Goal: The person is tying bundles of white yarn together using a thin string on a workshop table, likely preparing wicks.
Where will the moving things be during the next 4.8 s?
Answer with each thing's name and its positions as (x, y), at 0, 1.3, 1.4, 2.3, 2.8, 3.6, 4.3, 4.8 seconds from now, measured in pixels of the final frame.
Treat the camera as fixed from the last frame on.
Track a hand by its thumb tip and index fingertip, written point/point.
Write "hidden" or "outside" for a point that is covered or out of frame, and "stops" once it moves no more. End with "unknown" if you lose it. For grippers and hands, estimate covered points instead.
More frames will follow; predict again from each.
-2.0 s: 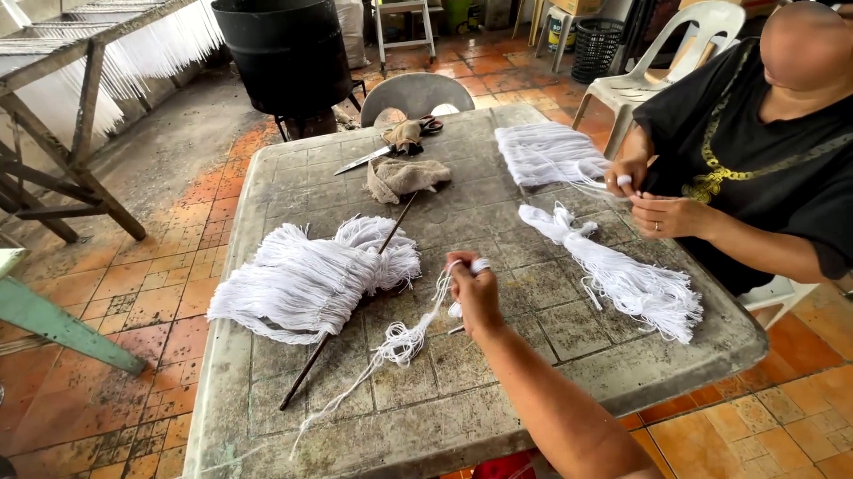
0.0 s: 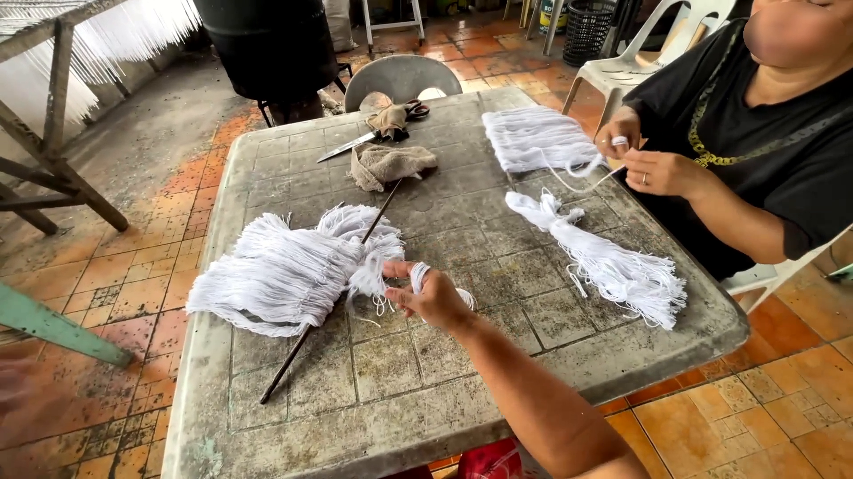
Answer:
looped bunch of white strings: (429, 281) (428, 319) (431, 315) (426, 316) (403, 316) (387, 343) (399, 327) (400, 331)
loose tangle of white string: (377, 290) (346, 312) stops
right hand: (390, 288)/(389, 266) (401, 297)/(405, 299) (412, 291)/(414, 292) (408, 283)/(410, 289) (371, 324)/(374, 327) (375, 334)/(384, 351) (364, 337)/(364, 338) (371, 335)/(372, 344)

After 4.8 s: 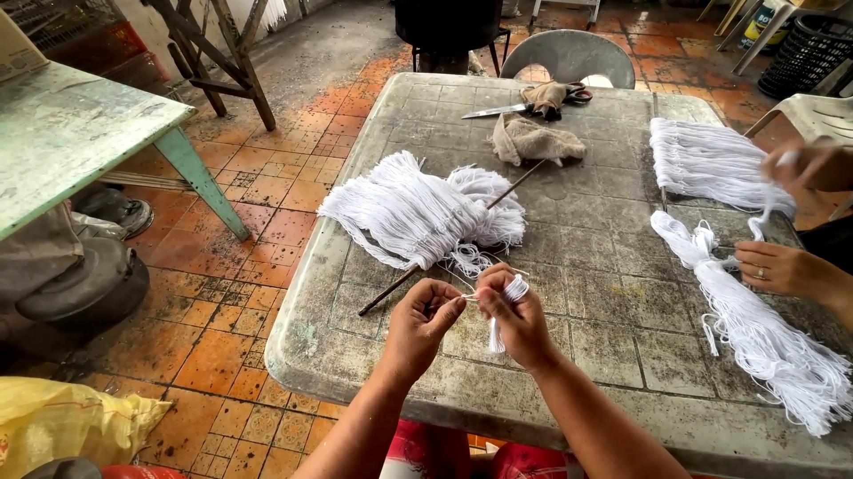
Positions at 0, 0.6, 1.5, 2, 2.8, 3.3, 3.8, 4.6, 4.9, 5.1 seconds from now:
looped bunch of white strings: (509, 299) (499, 315) (511, 290) (513, 287) (518, 281) (482, 312) (470, 319) (495, 314) (504, 311) (504, 311)
loose tangle of white string: (468, 261) (468, 261) (450, 302) (455, 293) (481, 273) (486, 265) stops
left hand: (465, 299)/(461, 298) (462, 305)/(462, 302) (415, 291)/(420, 285) (393, 300)/(401, 307) (327, 326)/(330, 327) (418, 302)/(414, 300) (416, 308)/(423, 308) (378, 318)/(379, 323) (361, 341)/(361, 345) (344, 346)/(344, 347)
right hand: (481, 292)/(476, 300) (483, 326)/(472, 320) (466, 301)/(467, 290) (473, 286)/(475, 269) (487, 276)/(491, 247) (456, 307)/(450, 302) (451, 350)/(446, 348) (471, 299)/(475, 307) (478, 304)/(485, 310) (480, 309)/(488, 313)

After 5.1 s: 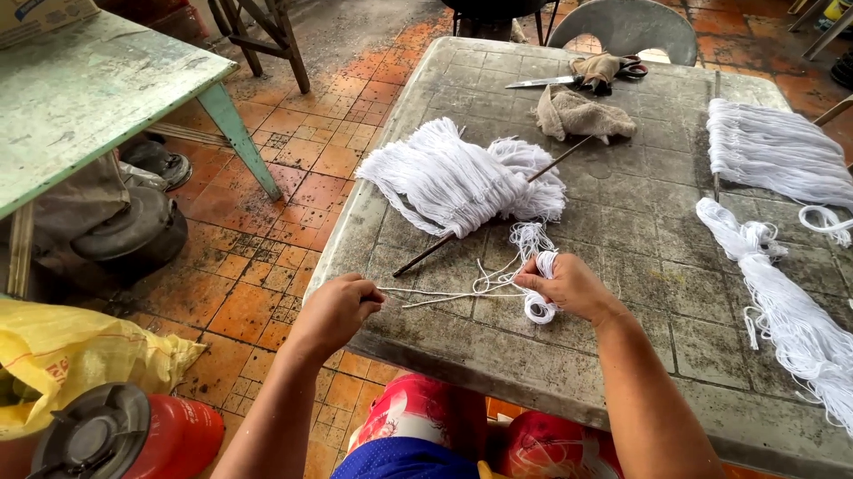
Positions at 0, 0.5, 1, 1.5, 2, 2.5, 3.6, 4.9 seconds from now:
looped bunch of white strings: (541, 286) (547, 286) (545, 287) (555, 278) (537, 272) (552, 270) (546, 274) (579, 263)
left hand: (380, 306)/(380, 306) (393, 305)/(387, 311) (366, 288)/(360, 287) (366, 284)/(361, 281) (437, 256)/(445, 247) (505, 267)/(502, 263) (501, 269)/(497, 266) (474, 258)/(473, 261)
right hand: (517, 281)/(524, 287) (535, 274)/(541, 287) (531, 275)/(540, 288) (570, 244)/(562, 253) (503, 271)/(500, 270) (515, 258)/(508, 261) (516, 266)/(513, 264) (549, 243)/(546, 226)

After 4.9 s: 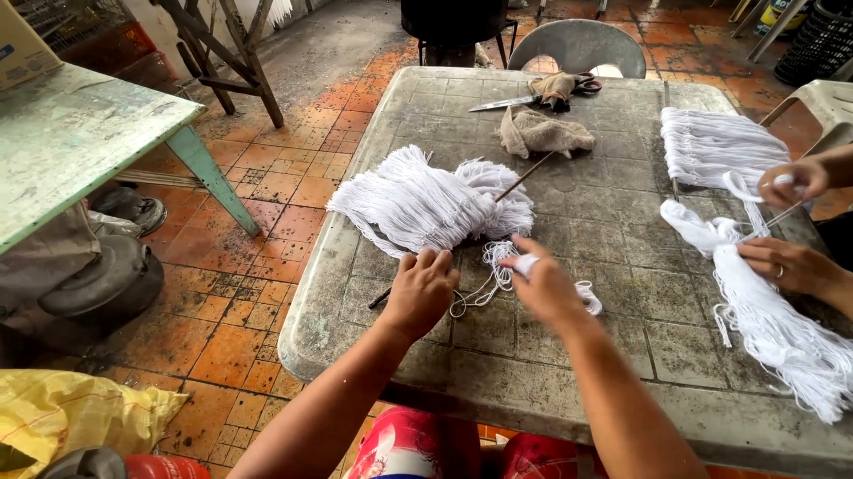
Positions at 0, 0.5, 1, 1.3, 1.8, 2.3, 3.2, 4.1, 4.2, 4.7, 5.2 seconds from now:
looped bunch of white strings: (549, 278) (548, 269) (543, 263) (518, 285) (538, 302) (537, 303) (548, 299) (543, 296) (542, 297) (532, 280) (546, 281)
left hand: (447, 282)/(447, 285) (179, 319)/(174, 312) (199, 330)/(202, 324) (444, 276)/(442, 275) (399, 279)/(392, 276) (401, 307)/(400, 305) (373, 326)/(372, 330) (382, 353)/(374, 355) (381, 351)/(372, 352) (340, 309)/(338, 307) (445, 297)/(446, 279)
right hand: (518, 261)/(514, 244) (523, 276)/(515, 250) (507, 272)/(502, 247) (477, 299)/(473, 260) (521, 273)/(519, 281) (512, 278)/(507, 282) (533, 273)/(530, 278) (523, 267)/(521, 273) (530, 265)/(525, 269) (498, 277)/(498, 281) (503, 276)/(500, 276)

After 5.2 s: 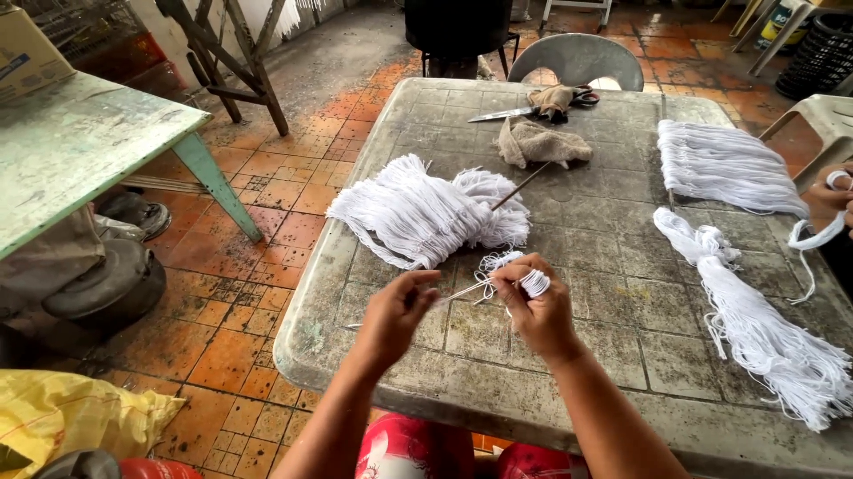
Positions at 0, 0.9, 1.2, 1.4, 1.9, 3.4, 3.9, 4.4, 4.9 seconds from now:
looped bunch of white strings: (533, 285) (526, 283) (506, 285) (507, 288) (517, 296) (514, 299) (480, 334) (591, 288) (519, 285)
loose tangle of white string: (496, 267) (496, 267) (496, 267) (496, 267) (496, 267) (496, 267) (496, 267) (496, 267) (461, 287)
left hand: (435, 300)/(437, 282) (410, 308)/(417, 299) (290, 324)/(299, 326) (316, 301)/(327, 297) (479, 296)/(478, 287) (471, 296)/(468, 293) (474, 302)/(472, 299) (437, 304)/(437, 305) (451, 303)/(453, 302)
right hand: (492, 280)/(488, 280) (494, 284)/(492, 288) (481, 291)/(482, 294) (479, 292)/(479, 294) (479, 291)/(476, 289) (482, 293)/(479, 296) (455, 360)/(463, 352) (582, 247)/(599, 235) (481, 297)/(479, 289)

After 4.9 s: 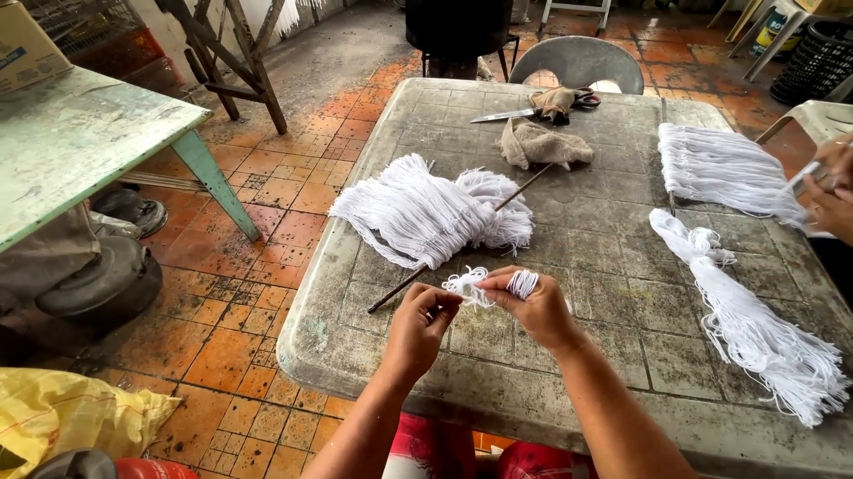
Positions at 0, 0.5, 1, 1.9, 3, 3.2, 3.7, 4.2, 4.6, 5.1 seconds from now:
looped bunch of white strings: (524, 285) (521, 288) (557, 283) (513, 292) (515, 303) (516, 306) (518, 306) (533, 304) (526, 307) (528, 299)
loose tangle of white string: (468, 286) (464, 300) (519, 266) (504, 269) stops
left hand: (455, 302)/(458, 301) (463, 304)/(449, 304) (262, 268)/(264, 278) (410, 264)/(415, 267) (282, 329)/(284, 320) (277, 336)/(292, 296) (464, 327)/(456, 327) (411, 392)/(405, 395) (357, 335)/(352, 335) (341, 331)/(339, 335)
right hand: (485, 296)/(483, 288) (479, 302)/(482, 295) (542, 257)/(544, 249) (468, 295)/(476, 277) (500, 276)/(503, 282) (503, 277)/(505, 283) (505, 279)/(505, 284) (517, 281)/(520, 286) (502, 293)/(502, 297) (536, 269)/(532, 272)

